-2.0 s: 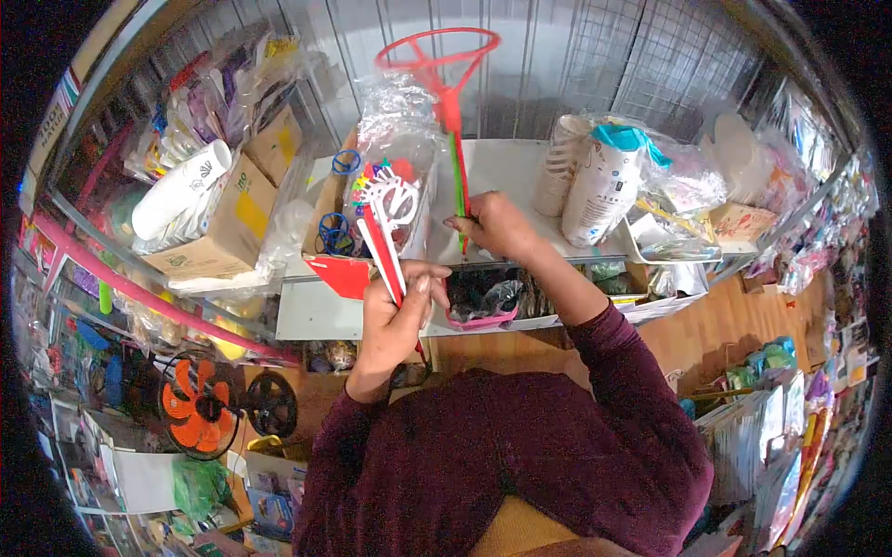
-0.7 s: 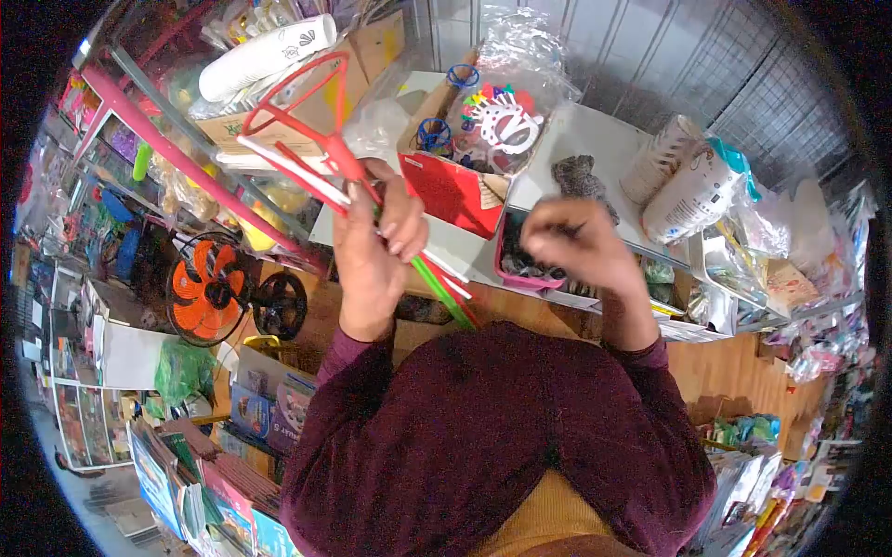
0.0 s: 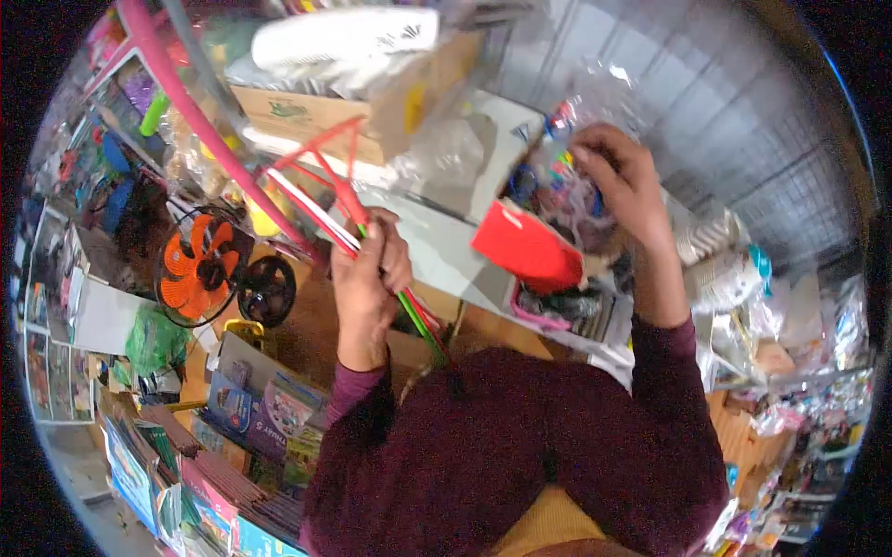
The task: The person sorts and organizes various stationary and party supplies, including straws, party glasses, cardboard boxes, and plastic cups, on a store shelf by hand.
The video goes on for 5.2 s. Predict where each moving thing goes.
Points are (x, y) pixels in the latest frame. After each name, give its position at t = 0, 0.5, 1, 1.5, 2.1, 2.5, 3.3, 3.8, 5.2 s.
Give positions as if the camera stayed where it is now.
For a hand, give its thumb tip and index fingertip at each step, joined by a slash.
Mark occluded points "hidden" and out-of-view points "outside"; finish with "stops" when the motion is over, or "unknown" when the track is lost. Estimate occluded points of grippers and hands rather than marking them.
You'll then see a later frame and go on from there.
red and white plastic straws: (351, 246) (380, 205) (429, 203) (439, 196) (342, 267) (372, 236) (414, 213) (340, 255) (364, 303)
red balloon holder with red and green sticks: (368, 234) (397, 191) (454, 188) (455, 181) (354, 251) (388, 227) (436, 217) (356, 246) (348, 271)
small blue balloon cup: (521, 131) (521, 131) (521, 131) (521, 131) (522, 131) (577, 137) hidden hidden hidden
left hand: (373, 219)/(390, 220) (406, 186)/(425, 188) (471, 194)/(480, 186) (466, 189)/(479, 190) (361, 249)/(370, 247) (396, 225)/(408, 226) (446, 212)/(464, 223) (365, 235)/(380, 233) (376, 295)/(386, 301)
right hand: (578, 155)/(577, 146) (583, 130)/(572, 127) (619, 160)/(652, 132) (565, 94)/(561, 85) (522, 131)/(529, 127) (605, 120)/(595, 119) (581, 160)/(572, 119) (563, 163)/(554, 116) (586, 276)/(594, 229)

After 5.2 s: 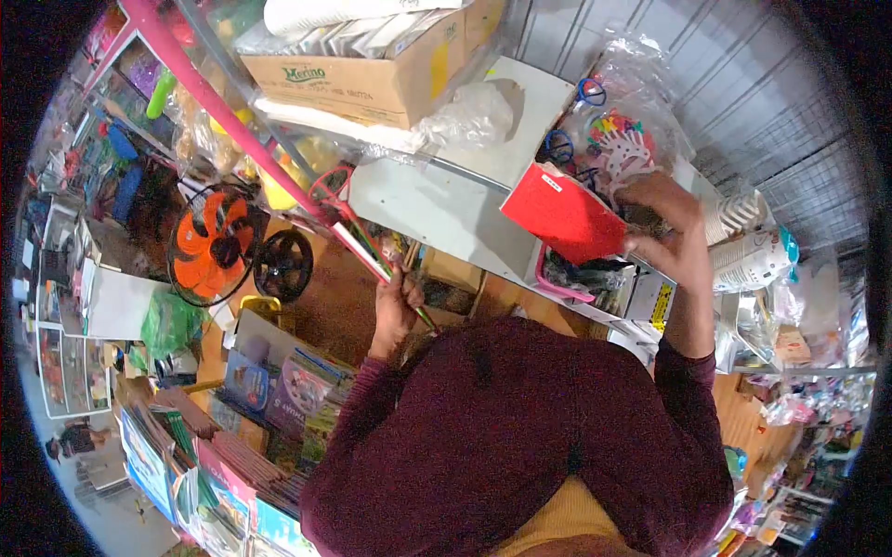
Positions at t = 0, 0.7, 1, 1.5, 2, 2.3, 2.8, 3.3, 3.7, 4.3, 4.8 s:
red and white plastic straws: (382, 273) (461, 125) (534, 108) (522, 116) (532, 130) (540, 135) (558, 146) (558, 146) (558, 146) hidden hidden
red balloon holder with red and green sticks: (365, 240) (490, 59) (552, 87) (539, 91) (541, 98) (542, 100) (594, 109) stops
cardboard box with red end: (591, 181) (614, 185) (634, 200) (637, 203) (639, 205) (640, 203) (647, 215) stops
small blue balloon cup: (591, 92) (591, 92) (591, 92) (591, 92) (591, 92) (591, 92) (591, 92) (591, 92) (591, 92) (591, 92) (637, 121)
bunch of bagged white polka-dot party glasses: (622, 146) (622, 146) (622, 146) (622, 146) (622, 146) (622, 146) (622, 146) (660, 191) (664, 194) (701, 177) (729, 184)
left hand: (395, 265)/(405, 271) (471, 160)/(476, 161) (522, 133)/(511, 125) (509, 129)/(499, 111) (526, 146)/(516, 120) (528, 150)/(524, 128) (633, 251)/(663, 195) (613, 255)/(645, 223) (640, 154)/(652, 96) (634, 127)/(635, 116) (644, 121)/(641, 113)
right hand: (619, 244)/(628, 195) (624, 237)/(659, 250) (641, 256)/(670, 259) (640, 261)/(674, 267) (640, 264)/(674, 269) (640, 263)/(673, 268) (691, 251)/(710, 217) (666, 170)/(688, 127) (673, 181)/(683, 143) (734, 134)/(736, 124) (764, 137)/(767, 122)

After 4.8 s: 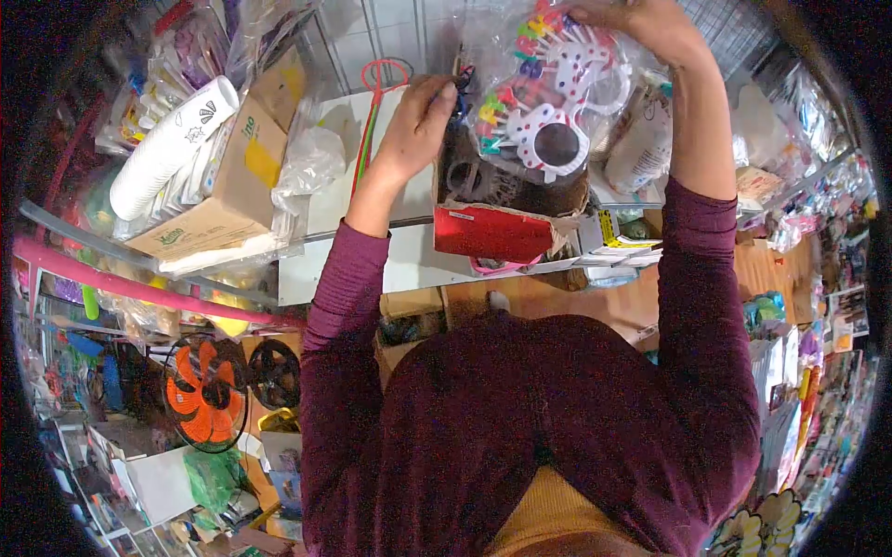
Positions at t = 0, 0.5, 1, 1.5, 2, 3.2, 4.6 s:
cardboard box with red end: (510, 178) (510, 178) (510, 178) (510, 178) (510, 178) (455, 190) hidden
small blue balloon cup: (461, 86) (455, 97) (469, 143) hidden hidden hidden hidden
bunch of bagged white polka-dot party glasses: (555, 95) (592, 77) (625, 57) (603, 23) (592, 44) (493, 103) (475, 123)
left hand: (452, 89)/(452, 81) (449, 107)/(452, 92) (456, 145)/(464, 122) (481, 115)/(473, 80) (464, 112)/(453, 64) (441, 232)/(448, 189) unknown
right hand: (576, 16)/outside outside outside outside outside (533, 27)/(539, 14) (482, 210)/(476, 178)

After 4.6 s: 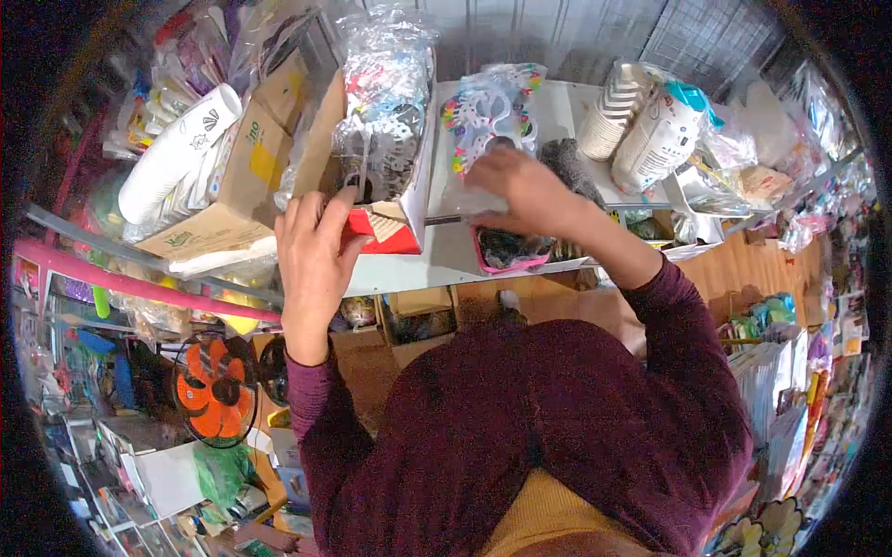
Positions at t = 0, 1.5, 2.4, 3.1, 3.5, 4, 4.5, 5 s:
cardboard box with red end: hidden (359, 159) (360, 145) (363, 130) (375, 124) (382, 134) stops
stack of bagged blue and red party glasses: (383, 84) (359, 101) outside (559, 98) (554, 104) (554, 115) (558, 125) (559, 112)
right hand: (483, 212)/(477, 180) (374, 105)/(342, 56) outside (565, 178)/(573, 157) (568, 195)/(589, 158) (605, 199)/(626, 171) (589, 218)/(611, 185) (619, 170)/(626, 152)

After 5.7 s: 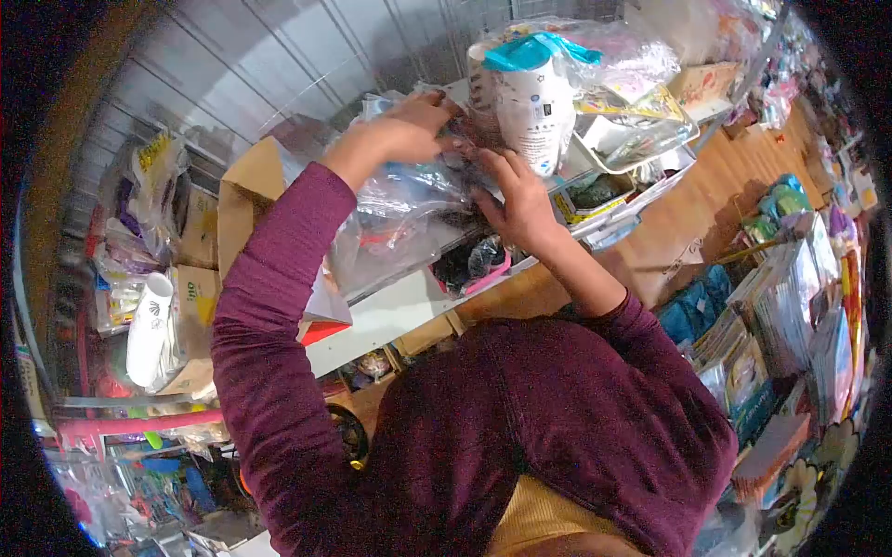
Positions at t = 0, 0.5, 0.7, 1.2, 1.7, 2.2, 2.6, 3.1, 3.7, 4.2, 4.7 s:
cardboard box with red end: (279, 230) (279, 230) (279, 230) (279, 230) (279, 230) (279, 230) (279, 230) (279, 230) (279, 230) (279, 230) (288, 295)
stack of bagged blue and red party glasses: (425, 174) (417, 171) (405, 182) (400, 155) stops
bagged white Happy Birthday glasses: (278, 269) (278, 269) (278, 269) (278, 269) (278, 269) (296, 263) (292, 252) (173, 243) (215, 285) (147, 339) (192, 326)
gray cleaning cloth: hidden (481, 217) (460, 218) (458, 214) (533, 197) (414, 252) (416, 263) (456, 225) (238, 223) (327, 275) (360, 381)
left hand: (456, 142)/(462, 111) (438, 122)/(443, 87) (426, 148)/(442, 105) (410, 216)/(444, 165) (260, 190)/(255, 148) (280, 248)/(282, 214) (283, 240)/(274, 211) (150, 256)/(139, 244) (223, 307)/(202, 279) (141, 377)/(128, 368) (175, 373)/(150, 374)
right hand: (482, 191)/(483, 153) (487, 216)/(482, 195) (468, 235)/(462, 218) (483, 202)/(484, 194) (594, 158)/(580, 137) (436, 263)/(433, 247) (437, 263)/(432, 249) (497, 205)/(492, 175) (264, 196)/(221, 186) (303, 251)/(283, 182) (363, 364)/(338, 360)

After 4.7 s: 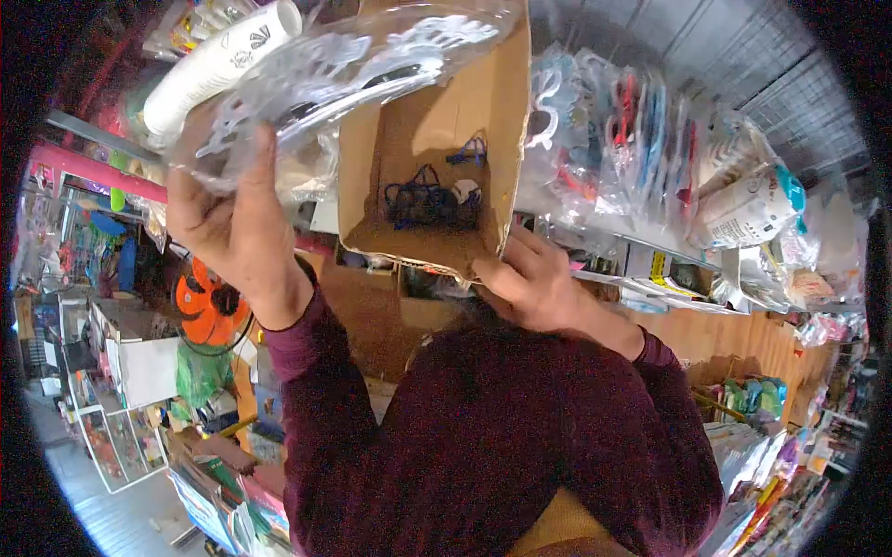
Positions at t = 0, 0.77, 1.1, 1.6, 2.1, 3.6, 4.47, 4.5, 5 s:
cardboard box with red end: (435, 146) (433, 130) (435, 131) (429, 129) (438, 93) (507, 104) stops
bunch of bagged white polka-dot party glasses: (549, 111) (549, 111) (549, 111) (549, 111) (549, 111) (551, 106) (632, 155) (624, 168) (522, 160)
gray cleaning cloth: (474, 299) (459, 299) (450, 296) (448, 297) (464, 277) (652, 300) (663, 216) (686, 215) (727, 211)
small clear packet of colorful items: (432, 209) (436, 204) (380, 205) (427, 210) (430, 194) (447, 166) (447, 166) (447, 166) hidden
left hand: (249, 129)/(203, 105) (374, 213)/(422, 183) (315, 211)/(351, 170) (393, 233)/(421, 186) (405, 219)/(421, 168) (529, 171)/(519, 122) (567, 257)/(559, 213) (568, 264)/(561, 219) (345, 273)/(325, 235)
right hand: (484, 283)/(473, 264) (468, 276)/(460, 261) (466, 276)/(459, 257) (458, 264)/(454, 249) (462, 251)/(480, 203) (664, 263)/(666, 254) (638, 227)/(661, 195) (652, 212)/(677, 185) (746, 188)/(741, 171)

